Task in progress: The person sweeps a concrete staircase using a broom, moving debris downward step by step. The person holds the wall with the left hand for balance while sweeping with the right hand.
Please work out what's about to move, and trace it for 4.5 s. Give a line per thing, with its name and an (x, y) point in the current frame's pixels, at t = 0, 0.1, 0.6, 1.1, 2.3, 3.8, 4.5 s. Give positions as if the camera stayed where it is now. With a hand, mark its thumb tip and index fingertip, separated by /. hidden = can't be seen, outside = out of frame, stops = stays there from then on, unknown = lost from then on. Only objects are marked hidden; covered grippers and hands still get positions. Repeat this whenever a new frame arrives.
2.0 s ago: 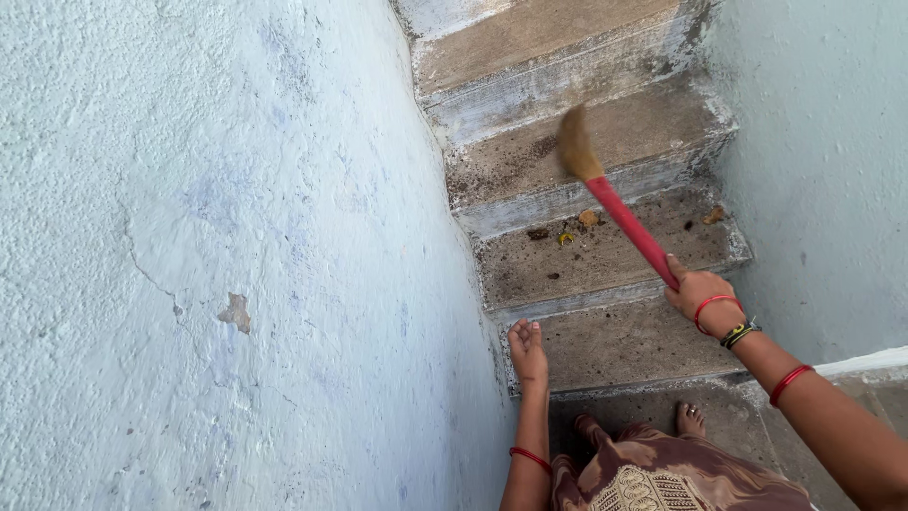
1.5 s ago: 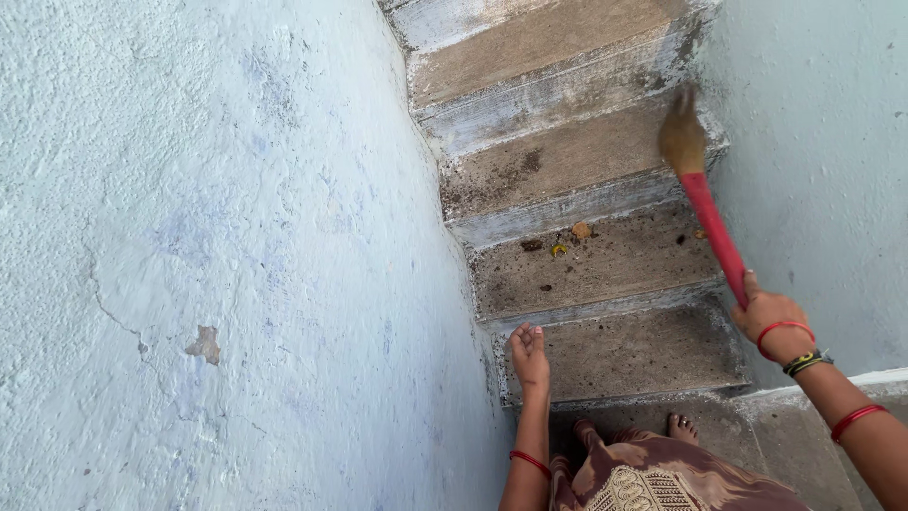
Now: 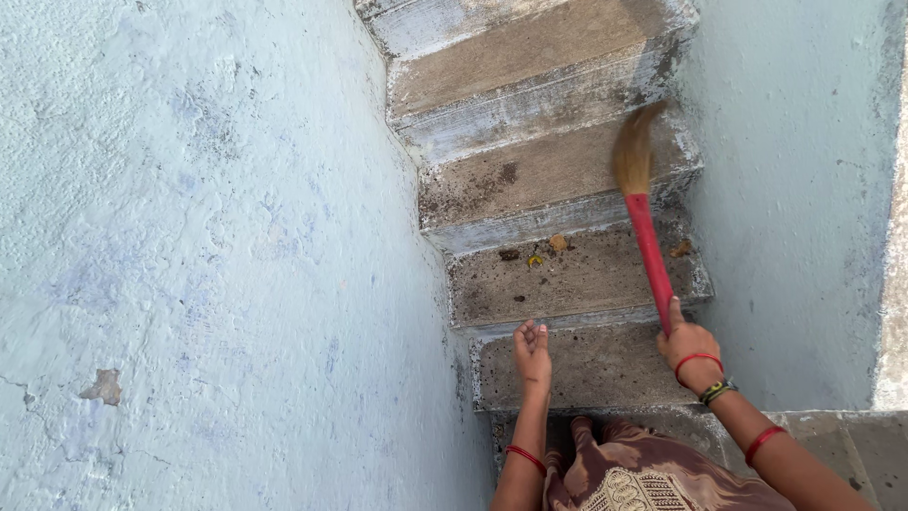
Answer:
grass broom with red handle: (640, 217) (601, 233) (630, 233) (698, 62) (499, 270) (478, 264) (473, 280)
left hand: (542, 328)/(534, 322) (546, 325)/(538, 320) (545, 329)/(537, 324) (529, 343)/(519, 339) (498, 347)/(489, 345) (461, 376)/(456, 370) (460, 375)/(455, 368)
right hand: (661, 335)/(676, 297) (645, 335)/(652, 295) (681, 347)/(692, 303) (710, 181)/(748, 134) (558, 332)/(552, 311) (497, 320)/(502, 314) (504, 355)/(514, 344)

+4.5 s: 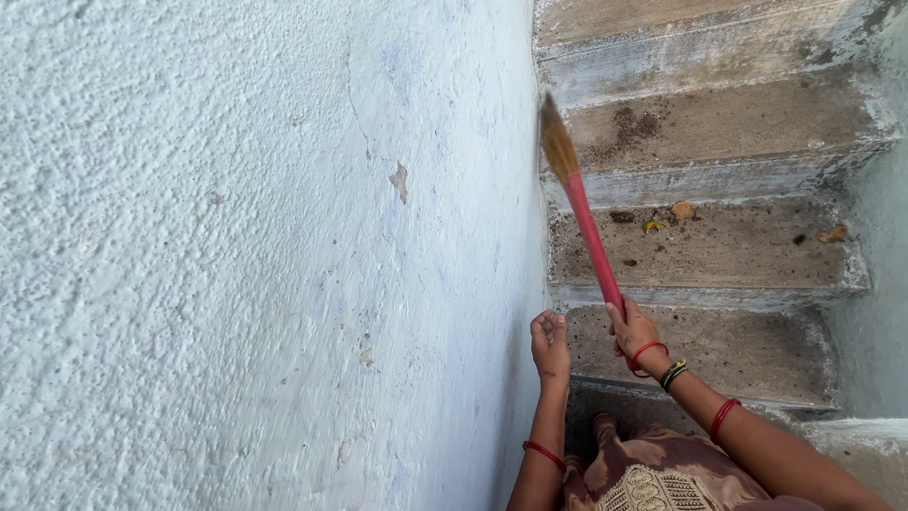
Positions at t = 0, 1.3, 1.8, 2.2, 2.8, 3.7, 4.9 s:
grass broom with red handle: (587, 227) (639, 239) (613, 201) (619, 200) (634, 213) (618, 238) (673, 220)
left hand: (560, 319)/(551, 313) (561, 318)/(554, 312) (558, 322)/(549, 317) (555, 323)/(545, 318) (573, 305)/(565, 299) (589, 302)/(580, 298) (582, 306)/(573, 301)
right hand: (610, 308)/(616, 300) (630, 314)/(641, 300) (604, 263)/(611, 261) (637, 258)/(639, 257) (657, 275)/(661, 266) (655, 328)/(663, 307) (656, 294)/(662, 295)

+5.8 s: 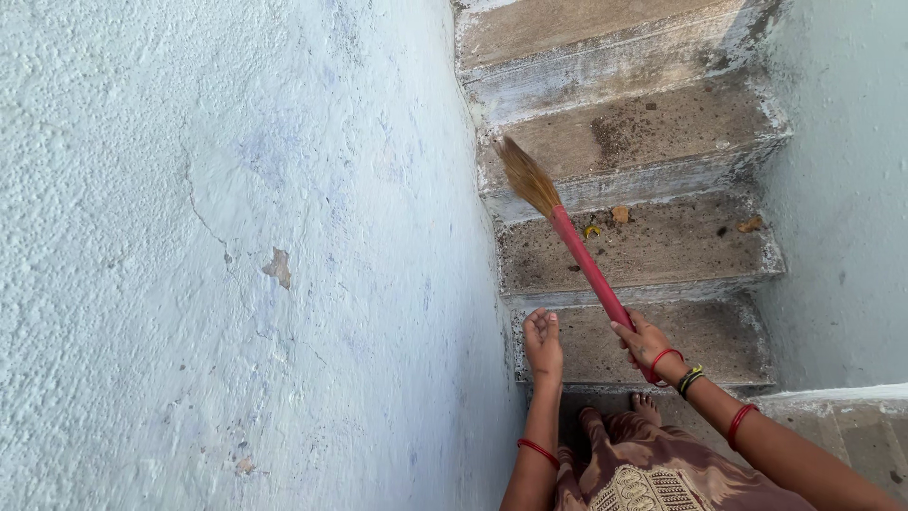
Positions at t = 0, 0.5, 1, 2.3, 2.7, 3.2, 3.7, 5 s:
grass broom with red handle: (579, 250) (571, 235) (619, 212) (652, 224) (694, 239) (608, 209) (574, 224) (550, 249)
left hand: (552, 316)/(545, 310) (544, 314)/(537, 309) (539, 314)/(531, 310) (603, 281)/(559, 267) (615, 255)/(572, 241) (604, 260)/(557, 235) (590, 272)/(544, 249) (550, 297)/(514, 276)
right hand: (614, 322)/(622, 308) (607, 315)/(611, 302) (633, 280)/(632, 277) (693, 310)/(693, 302) (735, 322)/(737, 316) (645, 259)/(642, 261) (609, 277)/(612, 264) (572, 309)/(579, 293)

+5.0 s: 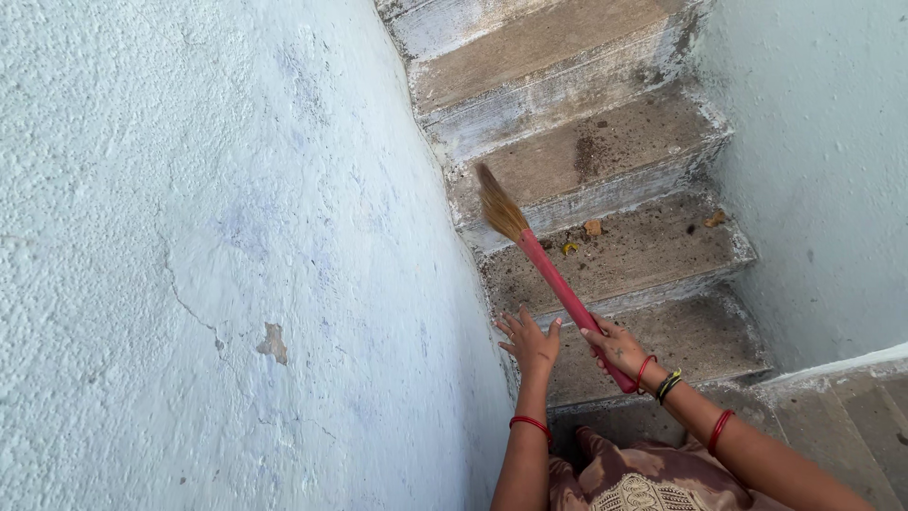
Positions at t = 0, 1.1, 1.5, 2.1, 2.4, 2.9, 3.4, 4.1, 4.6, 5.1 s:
grass broom with red handle: (550, 274) (602, 216) (677, 210) (758, 176) (717, 190) (751, 175) (792, 212) (695, 211) (741, 171) (656, 203)
left hand: (560, 321)/(520, 307) (572, 336)/(523, 335) (565, 342)/(519, 344) (586, 338)/(539, 334) (598, 334)/(550, 327) (602, 330)/(553, 322) (605, 329)/(558, 322) (618, 323)/(570, 311) (614, 326)/(566, 317) (608, 324)/(559, 317)
right hand: (585, 330)/(588, 312) (632, 254)/(630, 258) (710, 279)/(711, 262) (807, 274)/(817, 235) (796, 286)/(791, 241) (813, 272)/(819, 229) (816, 307)/(833, 261) (747, 309)/(754, 271) (809, 275)/(810, 231) (750, 273)/(728, 231)

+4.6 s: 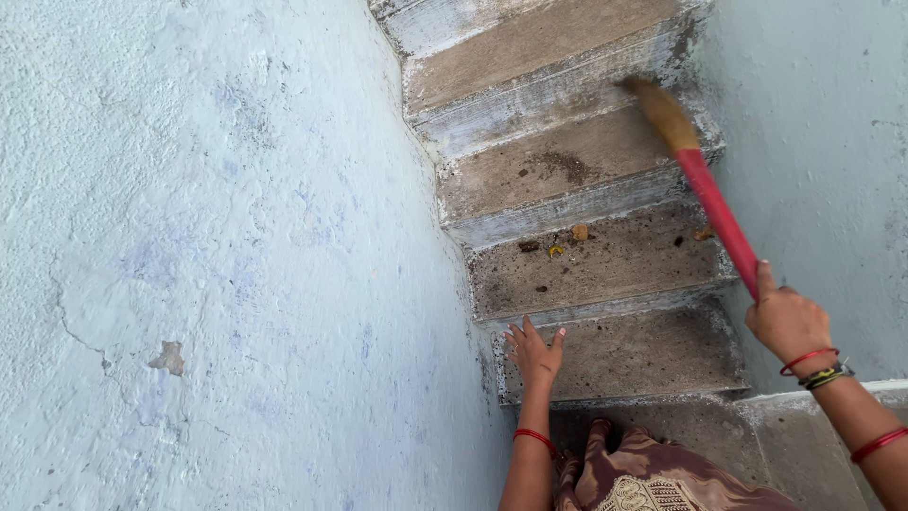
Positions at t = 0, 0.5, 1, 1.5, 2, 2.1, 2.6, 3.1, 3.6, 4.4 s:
grass broom with red handle: (707, 192) (619, 215) (662, 263) (691, 253) (713, 205) (694, 207) (656, 196) (675, 213) (637, 292) (745, 220)
left hand: (564, 332)/(522, 317) (558, 330)/(515, 317) (563, 326)/(521, 313) (566, 327)/(524, 310) (569, 328)/(528, 310) (570, 328)/(528, 310) (583, 331)/(538, 315) (586, 328)/(540, 315) (591, 328)/(545, 316) (583, 330)/(537, 318)
right hand: (757, 305)/(767, 261) (699, 296)/(685, 252) (713, 366)/(726, 330) (737, 363)/(750, 320) (739, 298)/(754, 271) (742, 307)/(751, 270) (691, 286)/(701, 246) (747, 331)/(756, 280) (745, 405)/(734, 347) (760, 317)/(776, 281)

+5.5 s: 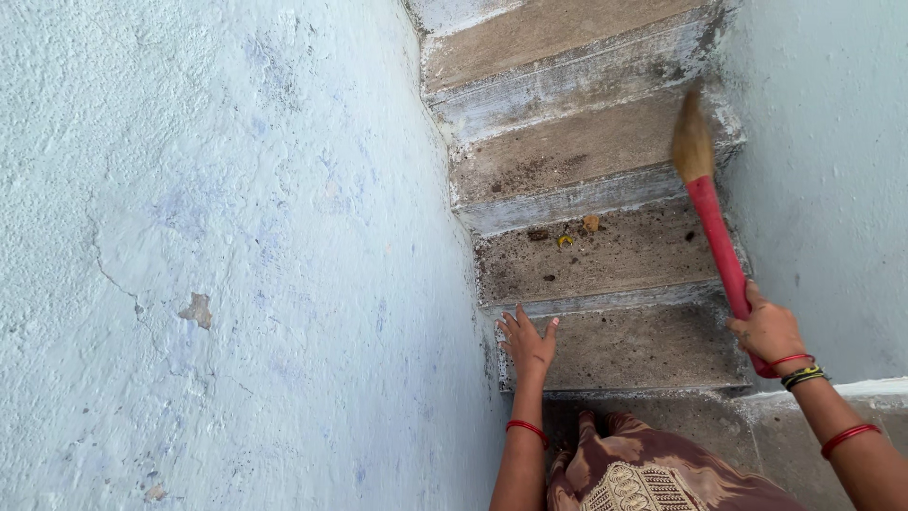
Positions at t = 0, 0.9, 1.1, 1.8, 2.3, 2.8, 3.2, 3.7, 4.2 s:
grass broom with red handle: (715, 231) (657, 280) (653, 263) (539, 203) (755, 199) (586, 250) (770, 202) (745, 225) (549, 239)
left hand: (557, 321)/(515, 306) (546, 320)/(506, 305) (546, 317)/(507, 301) (537, 326)/(497, 314) (529, 327)/(489, 318) (531, 325)/(491, 313) (531, 326)/(491, 315) (530, 327)/(490, 315) (521, 329)/(481, 321)
right hand: (728, 322)/(748, 281) (690, 367)/(703, 314) (711, 375)/(723, 317) (581, 271)/(581, 229) (762, 285)/(803, 273) (669, 336)/(660, 296) (779, 307)/(799, 269) (742, 314)/(770, 272) (581, 330)/(594, 292)

